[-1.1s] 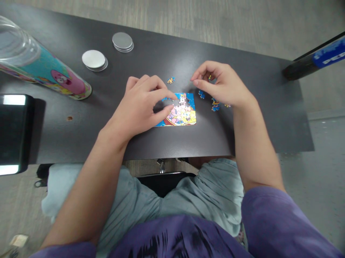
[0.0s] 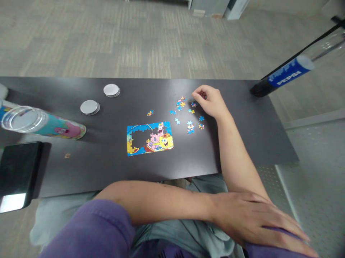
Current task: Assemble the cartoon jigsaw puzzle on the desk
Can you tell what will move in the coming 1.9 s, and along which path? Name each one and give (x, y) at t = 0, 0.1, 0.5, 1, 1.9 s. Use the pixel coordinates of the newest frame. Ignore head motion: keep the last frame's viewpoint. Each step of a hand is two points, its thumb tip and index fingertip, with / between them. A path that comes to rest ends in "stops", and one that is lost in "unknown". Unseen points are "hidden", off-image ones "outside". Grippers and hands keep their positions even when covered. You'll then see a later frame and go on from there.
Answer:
red and yellow puzzle piece: (194, 105) (194, 105) hidden hidden (185, 102)
left hand: (265, 234)/(296, 245) (268, 236)/(294, 247) (264, 225)/(298, 240) (234, 224)/(255, 218) (265, 226)/(304, 251)
right hand: (189, 95)/(194, 97) (191, 96)/(195, 97) (186, 103)/(186, 99) (181, 104)/(184, 99) (187, 108)/(187, 103)

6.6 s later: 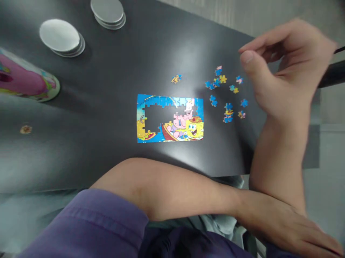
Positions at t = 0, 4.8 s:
left hand: (317, 251)/outside (300, 238)/(336, 252)
right hand: (240, 64)/(236, 55) (182, 99)/(181, 93)

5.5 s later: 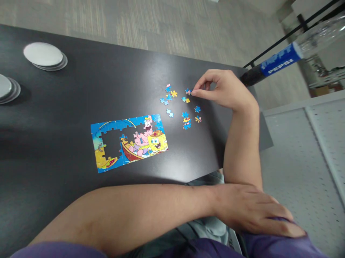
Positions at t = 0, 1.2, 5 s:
plain blue puzzle piece: (197, 110) (174, 105) (121, 131)
right hand: (185, 94)/(191, 95) (166, 114)/(169, 108) (114, 121)/(123, 119)

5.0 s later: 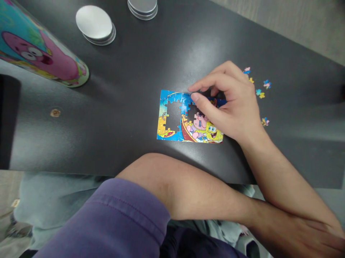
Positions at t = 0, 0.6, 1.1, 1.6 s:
right hand: (187, 93)/(189, 95) (289, 60)/(283, 67) (253, 117)/(259, 113) (245, 90)/(243, 84)

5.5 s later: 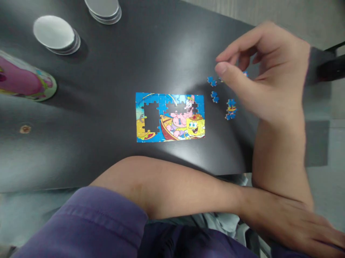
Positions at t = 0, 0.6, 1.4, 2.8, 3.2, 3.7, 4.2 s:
pink, orange and blue puzzle piece: hidden (229, 113) (220, 108) (195, 105) (192, 106) stops
right hand: (216, 68)/(216, 72) (227, 119)/(236, 112) (222, 112)/(223, 111) (193, 113)/(199, 108) (191, 112)/(194, 107) (225, 59)/(238, 66) (241, 80)/(245, 74)

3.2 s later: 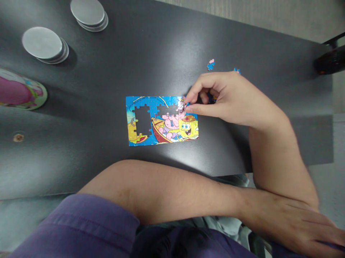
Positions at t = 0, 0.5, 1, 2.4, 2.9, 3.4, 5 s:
blue puzzle piece with pink patch: (237, 71) (237, 71) (237, 71) (164, 107) (170, 105) (170, 106) (164, 110)
left hand: (315, 232)/outside (325, 242)/outside outside unknown
right hand: (184, 113)/(186, 107) (213, 58)/(227, 64) (235, 78)/(239, 71) (161, 111)/(162, 110) (164, 110)/(167, 103) (165, 113)/(166, 106) (211, 73)/(210, 66)

